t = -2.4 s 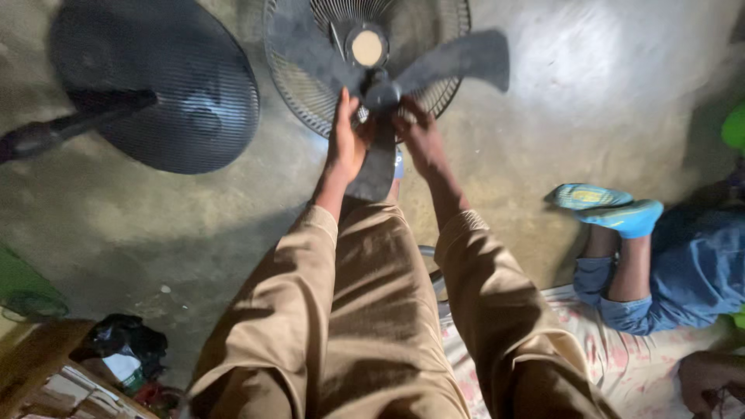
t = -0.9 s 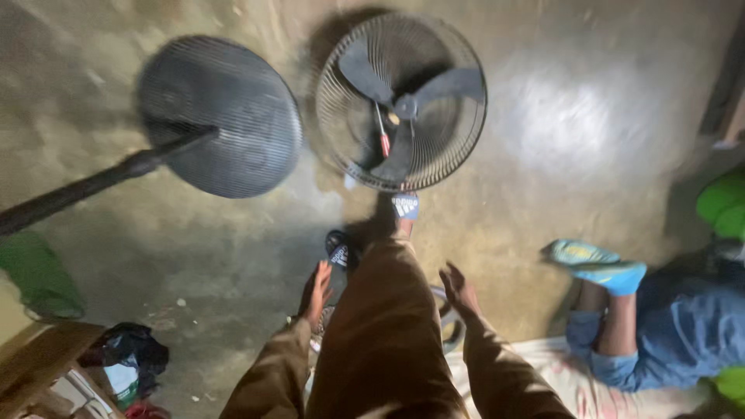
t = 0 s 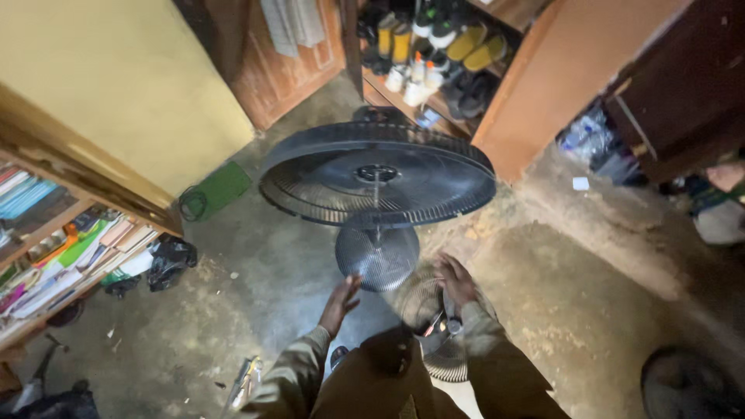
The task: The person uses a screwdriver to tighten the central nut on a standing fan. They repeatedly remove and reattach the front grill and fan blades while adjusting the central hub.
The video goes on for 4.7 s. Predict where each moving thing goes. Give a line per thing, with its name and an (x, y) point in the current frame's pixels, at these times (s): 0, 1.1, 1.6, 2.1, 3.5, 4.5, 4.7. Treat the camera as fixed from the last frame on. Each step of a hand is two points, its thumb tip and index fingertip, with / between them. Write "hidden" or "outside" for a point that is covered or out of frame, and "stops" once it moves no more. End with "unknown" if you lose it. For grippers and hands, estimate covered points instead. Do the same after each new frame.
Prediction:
left hand: (347, 279)/(357, 271) (341, 212)/(341, 203) (336, 213)/(337, 204) (336, 209)/(340, 204) stops
right hand: (442, 262)/(439, 251) (343, 204)/(343, 203) (347, 206)/(344, 203) (340, 204)/(342, 206) (348, 205)/(347, 204) (346, 209)/(345, 200) (350, 211)/(347, 203)

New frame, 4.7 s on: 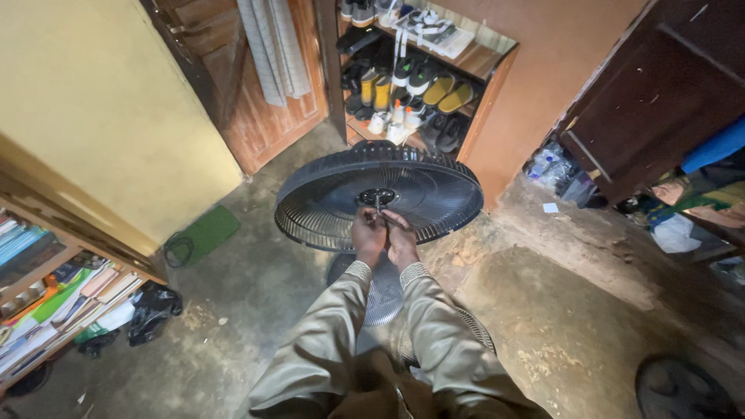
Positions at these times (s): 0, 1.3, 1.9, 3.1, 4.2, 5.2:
left hand: (379, 216)/(375, 213) (284, 204)/(271, 197) (382, 207)/(359, 162) (268, 233)/(283, 220) (330, 250)/(352, 242) (384, 225)/(376, 215)
right hand: (386, 219)/(383, 211) (466, 207)/(487, 191) (403, 203)/(421, 155) (464, 234)/(468, 213) (415, 229)/(404, 225) (386, 221)/(380, 220)

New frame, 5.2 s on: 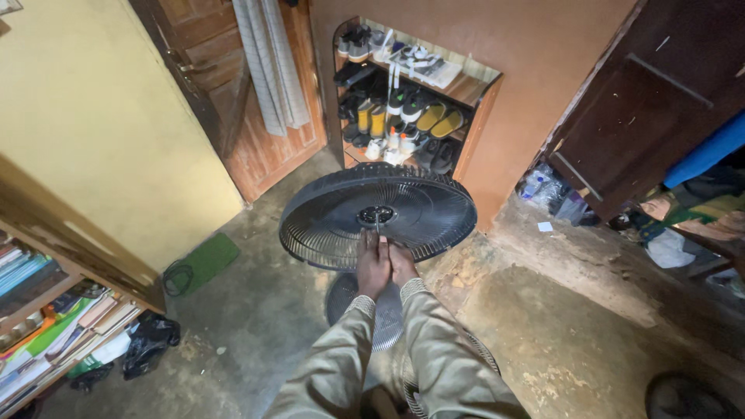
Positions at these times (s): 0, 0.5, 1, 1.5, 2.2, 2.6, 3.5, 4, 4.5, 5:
left hand: (381, 240)/(373, 232) (378, 246)/(376, 239) (380, 244)/(379, 237) (386, 259)/(373, 231) (363, 217)/(336, 180) (313, 226)/(286, 205) (279, 266)/(301, 258) (345, 237)/(372, 231) (360, 232)/(377, 230) (317, 234)/(295, 217)
right hand: (384, 238)/(378, 237) (381, 238)/(381, 239) (386, 236)/(382, 235) (409, 239)/(410, 230) (408, 207)/(429, 174) (451, 211)/(475, 192) (468, 244)/(449, 238) (420, 234)/(383, 228) (418, 226)/(384, 224) (468, 226)/(461, 212)

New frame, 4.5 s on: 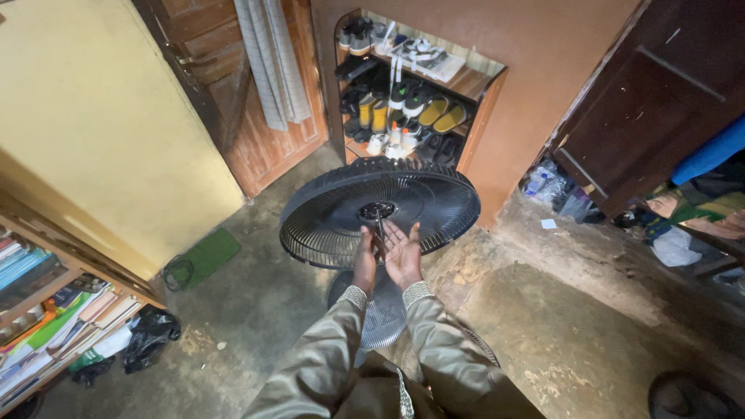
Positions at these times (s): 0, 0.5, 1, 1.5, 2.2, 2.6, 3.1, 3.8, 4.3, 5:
left hand: (362, 229)/(379, 227) (319, 231)/(297, 214) (368, 224)/(346, 183) (377, 219)/(358, 179) (322, 223)/(291, 197) (314, 231)/(269, 215) (313, 249)/(274, 244) (320, 245)/(322, 244) (353, 242)/(357, 238) (390, 246)/(380, 225)
right hand: (420, 224)/(386, 221) (471, 224)/(464, 210) (404, 203)/(431, 172) (388, 213)/(397, 176) (452, 213)/(474, 185) (462, 222)/(487, 201) (457, 234)/(476, 220) (436, 242)/(433, 241) (404, 235)/(389, 238) (404, 220)/(384, 225)

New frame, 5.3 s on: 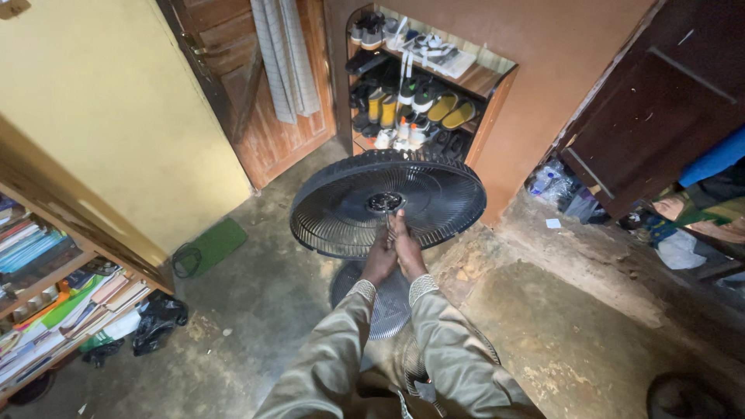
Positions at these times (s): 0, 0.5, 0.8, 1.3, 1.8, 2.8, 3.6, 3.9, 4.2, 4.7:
left hand: (398, 242)/(382, 222) (397, 221)/(391, 195) (383, 211)/(371, 173) (362, 197)/(331, 165) (327, 213)/(291, 195) (314, 230)/(284, 225) (367, 194)/(333, 162) (382, 197)/(355, 160) (327, 222)/(281, 204) (347, 258)/(320, 251)
right hand: (404, 213)/(390, 217) (401, 205)/(399, 191) (383, 206)/(391, 166) (424, 184)/(447, 151) (461, 197)/(487, 178) (464, 224)/(478, 213) (422, 191)/(456, 160) (406, 190)/(434, 155) (456, 199)/(487, 180) (490, 252)/(505, 240)

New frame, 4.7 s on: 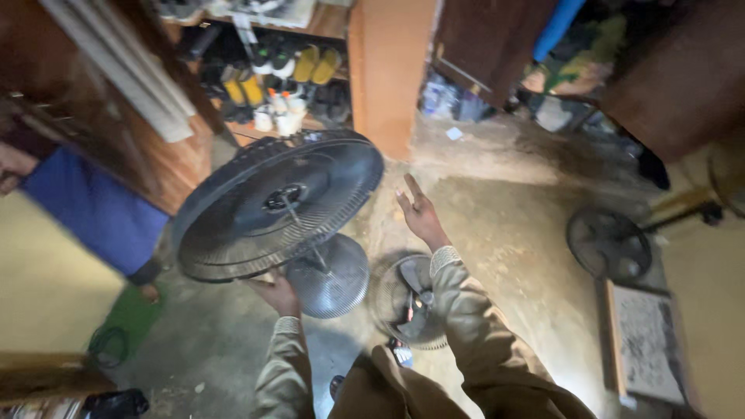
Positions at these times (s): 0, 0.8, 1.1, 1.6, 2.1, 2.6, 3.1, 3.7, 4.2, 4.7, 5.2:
black three-blade fan propeller: (424, 299) (424, 299) (424, 299) (424, 299) (427, 283) (408, 305) (403, 295) (411, 315) (358, 299) (337, 291) (332, 272)
left hand: (272, 263)/(241, 270) (422, 315)/(408, 296) (421, 319)/(408, 302) (424, 311)/(414, 297) (422, 307)/(412, 295) (413, 319)/(400, 307) (410, 317)/(401, 302) (393, 336)/(389, 336) (334, 338)/(338, 325) (327, 322)/(327, 324) (316, 301)/(327, 297)
right hand: (400, 194)/(410, 176) (483, 328)/(490, 325) (459, 329)/(464, 329) (433, 314)/(442, 312) (429, 304)/(429, 296) (418, 325)/(418, 315) (410, 330)/(405, 321) (394, 331)/(389, 326) (351, 323)/(354, 307) (325, 316)/(329, 308) (327, 295)/(333, 278)

